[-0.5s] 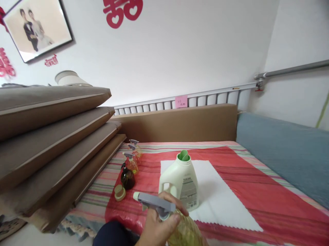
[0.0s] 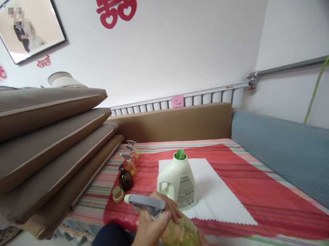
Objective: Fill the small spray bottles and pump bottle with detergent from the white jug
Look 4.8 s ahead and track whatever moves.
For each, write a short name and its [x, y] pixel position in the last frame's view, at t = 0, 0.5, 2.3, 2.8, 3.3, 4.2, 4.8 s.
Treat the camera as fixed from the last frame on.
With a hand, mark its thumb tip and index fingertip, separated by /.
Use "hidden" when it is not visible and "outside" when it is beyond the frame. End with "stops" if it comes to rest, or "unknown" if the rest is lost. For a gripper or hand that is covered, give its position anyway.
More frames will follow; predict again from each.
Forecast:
yellow spray bottle body: [181, 232] [178, 236] hidden hidden [262, 205] [290, 173] [262, 158]
gray spray head with tube: [147, 203] [141, 200] [125, 184] [145, 181] [162, 175] [189, 166] [190, 167]
white detergent jug: [177, 182] [177, 182] [177, 182] [179, 183] [189, 182] [212, 180] [213, 181]
left hand: [170, 208]/[166, 212] [163, 202]/[162, 210] [138, 180]/[149, 183] [152, 174]/[159, 170] [173, 173]/[175, 168] [202, 170]/[201, 165] [204, 171]/[203, 166]

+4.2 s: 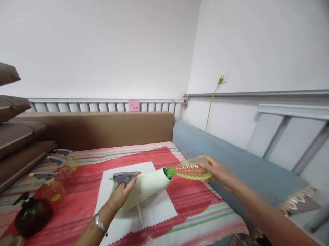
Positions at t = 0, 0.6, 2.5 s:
yellow spray bottle body: [192, 170] [178, 162] [158, 209]
gray spray head with tube: [125, 178] [125, 180] [59, 205]
white detergent jug: [144, 189] [145, 190] [117, 197]
left hand: [136, 180]/[138, 174] [138, 181]/[140, 174] [74, 189]/[90, 184]
right hand: [196, 161]/[196, 159] [178, 164]/[178, 150] [165, 200]/[161, 197]

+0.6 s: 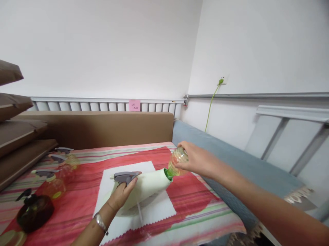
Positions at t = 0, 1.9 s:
yellow spray bottle body: [177, 161] [157, 207]
gray spray head with tube: [126, 178] [62, 201]
white detergent jug: [144, 189] [115, 195]
left hand: [138, 180]/[140, 173] [76, 186]/[91, 181]
right hand: [177, 163]/[177, 150] [164, 198]/[161, 195]

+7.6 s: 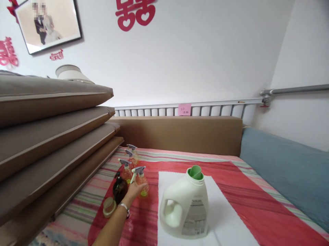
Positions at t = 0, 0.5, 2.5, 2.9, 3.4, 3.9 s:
yellow spray bottle body: hidden [143, 190] [141, 183] [144, 189] outside outside
gray spray head with tube: hidden [140, 172] [138, 170] [134, 174] [147, 232] [139, 234]

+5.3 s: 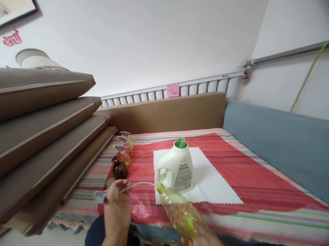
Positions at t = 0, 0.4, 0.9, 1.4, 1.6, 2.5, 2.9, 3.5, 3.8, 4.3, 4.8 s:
yellow spray bottle body: [180, 212] [161, 206] [131, 193] [141, 189] [145, 187] [163, 185] [163, 185] stops
gray spray head with tube: [104, 196] [131, 194] [99, 191] [120, 184] [127, 181] [157, 173] [158, 173] stops
white detergent jug: [176, 168] [176, 168] [176, 168] [178, 169] [186, 174] [213, 184] [208, 185] [206, 182] [207, 182] [207, 178] [206, 177]
left hand: [115, 182]/[117, 181] [145, 196]/[144, 189] [122, 189]/[118, 181] unknown
right hand: [194, 217]/[184, 201] [173, 213]/[161, 197] [159, 186]/[164, 177] [164, 162]/[161, 166] [182, 165]/[177, 170] [212, 177]/[221, 184] [205, 179]/[206, 180] [201, 174]/[203, 175] [198, 172]/[202, 172] [194, 168]/[200, 169] [192, 166]/[199, 167]

